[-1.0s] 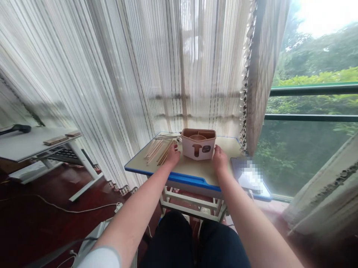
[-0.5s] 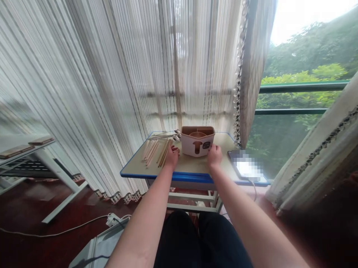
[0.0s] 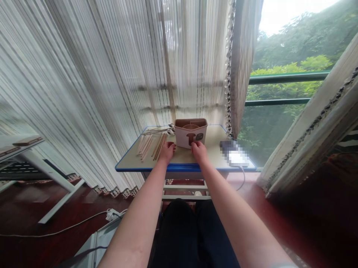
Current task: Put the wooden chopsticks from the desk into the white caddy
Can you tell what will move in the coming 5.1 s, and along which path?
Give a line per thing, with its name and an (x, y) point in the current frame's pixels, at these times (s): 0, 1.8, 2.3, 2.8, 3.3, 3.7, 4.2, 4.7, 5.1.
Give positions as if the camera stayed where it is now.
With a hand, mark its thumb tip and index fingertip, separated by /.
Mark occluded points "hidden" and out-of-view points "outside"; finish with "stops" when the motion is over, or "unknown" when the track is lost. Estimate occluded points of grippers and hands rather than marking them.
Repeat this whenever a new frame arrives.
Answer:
wooden chopstick: hidden hidden (162, 147) (165, 146) (171, 145) (169, 143) (159, 148) (159, 131) (182, 101)
left hand: (174, 143)/(174, 143) (175, 144)/(175, 142) (157, 145)/(158, 143) (153, 143)/(155, 143) (155, 144)/(155, 143) (154, 144)/(155, 143) (155, 142)/(156, 145) (158, 128)/(160, 131) (182, 95)/(183, 97)
right hand: (193, 142)/(191, 145) (190, 144)/(190, 142) (169, 151)/(165, 148) (164, 149)/(166, 152) (173, 150)/(175, 152) (170, 147)/(172, 150) (165, 153)/(165, 156) (167, 143)/(167, 147) (185, 116)/(184, 121)

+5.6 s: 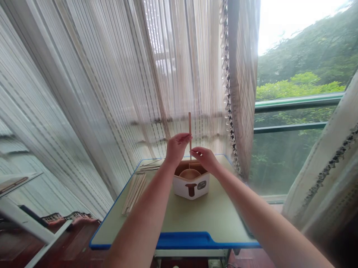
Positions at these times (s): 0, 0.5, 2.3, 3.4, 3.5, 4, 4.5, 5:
wooden chopstick: (190, 139) (190, 149) (187, 159) (185, 158) stops
wooden chopstick: (159, 200) (159, 200) (159, 200) (159, 200) (159, 200) (159, 200) (165, 194) (167, 193)
left hand: (191, 137)/(191, 135) (189, 146)/(190, 143) unknown
right hand: (192, 152)/(190, 153) (190, 160)/(190, 161) (189, 154)/(187, 154) (188, 158)/(187, 156) (189, 156)/(187, 152) (164, 209)/(160, 198) (167, 208)/(168, 202) (175, 204)/(174, 208)

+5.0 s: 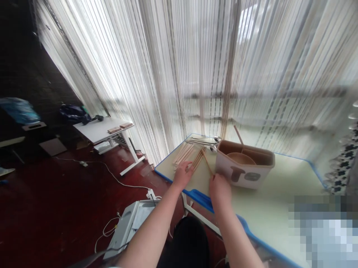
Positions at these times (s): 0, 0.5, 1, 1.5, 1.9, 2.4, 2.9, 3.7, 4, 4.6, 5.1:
wooden chopstick: (209, 167) (191, 167) (191, 162) (248, 116) (246, 117) (244, 130) (242, 134) (248, 137) (248, 138) (248, 139) (244, 140)
left hand: (193, 167)/(192, 163) (184, 161)/(189, 165) (187, 157)/(189, 159) (248, 111)/(247, 113) (246, 110)/(244, 111) (243, 125)/(241, 125) (241, 123)/(240, 119) (249, 126)/(250, 121) (250, 126)/(249, 123) (252, 124)/(253, 123) (246, 130)/(244, 125)
right hand: (215, 178)/(212, 181) (208, 177)/(205, 177) (206, 176)/(203, 175) (259, 142)/(255, 140) (262, 148)/(258, 144) (251, 151)/(246, 146) (250, 151)/(245, 148) (250, 149)/(247, 142) (249, 149)/(248, 143) (251, 150)/(249, 153) (248, 148)/(246, 147)

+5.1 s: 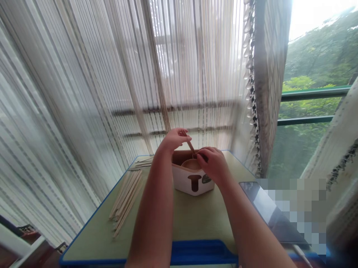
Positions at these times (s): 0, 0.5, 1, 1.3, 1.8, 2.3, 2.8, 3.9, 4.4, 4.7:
wooden chopstick: hidden hidden hidden (149, 202) (149, 202) (161, 192) (156, 189) (158, 150) (208, 125) (198, 129)
left hand: (192, 138)/(189, 133) (187, 133)/(182, 129) (164, 131)/(163, 126) (140, 185)/(144, 180) (135, 192)/(137, 184) (128, 194)/(129, 181) (138, 190)/(137, 182) (153, 149)/(154, 145) (210, 119)/(208, 117) (202, 121)/(201, 120)
right hand: (199, 156)/(197, 155) (200, 153)/(198, 148) (195, 161)/(189, 154) (163, 202)/(155, 196) (157, 214)/(148, 210) (170, 205)/(171, 206) (161, 204)/(165, 209) (177, 178)/(176, 171) (214, 148)/(211, 144) (208, 151)/(204, 148)

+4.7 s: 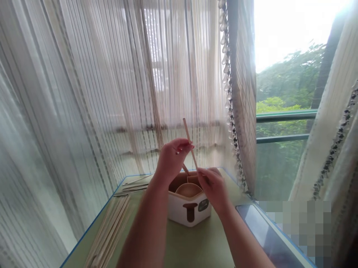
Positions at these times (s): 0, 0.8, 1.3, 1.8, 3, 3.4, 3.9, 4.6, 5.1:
wooden chopstick: (191, 150) (184, 145) (186, 149) (187, 157) (191, 165) stops
left hand: (195, 145)/(194, 144) (182, 139)/(182, 138) (187, 145)/(186, 143) (188, 155)/(186, 154) (190, 151)/(187, 148) (191, 149)/(188, 146) (191, 157)/(187, 146) (145, 207)/(139, 194) outside/(120, 253)
right hand: (202, 173)/(197, 169) (198, 177)/(195, 169) (204, 180)/(193, 172) (201, 176)/(194, 170) (195, 178)/(191, 172) (198, 179)/(191, 172) (200, 180)/(191, 175) (183, 205)/(174, 191) (137, 262)/(140, 255)

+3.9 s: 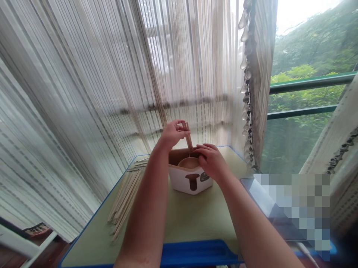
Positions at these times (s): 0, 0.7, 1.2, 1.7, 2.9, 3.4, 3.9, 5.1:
wooden chopstick: hidden hidden (146, 202) (154, 196) (148, 144) (184, 120) (184, 124) (186, 117)
left hand: (191, 133)/(187, 122) (146, 176)/(140, 166) (131, 222)/(132, 212) (133, 217)/(130, 213) (140, 142)/(154, 140) (184, 106)/(180, 106) (180, 109)/(178, 109) (189, 119)/(188, 118)
right hand: (201, 155)/(192, 151) (183, 176)/(174, 164) (146, 219)/(149, 214) (165, 209)/(168, 210) (162, 180)/(162, 179) (198, 137)/(198, 143) (201, 145)/(201, 149) (191, 139)/(192, 141)

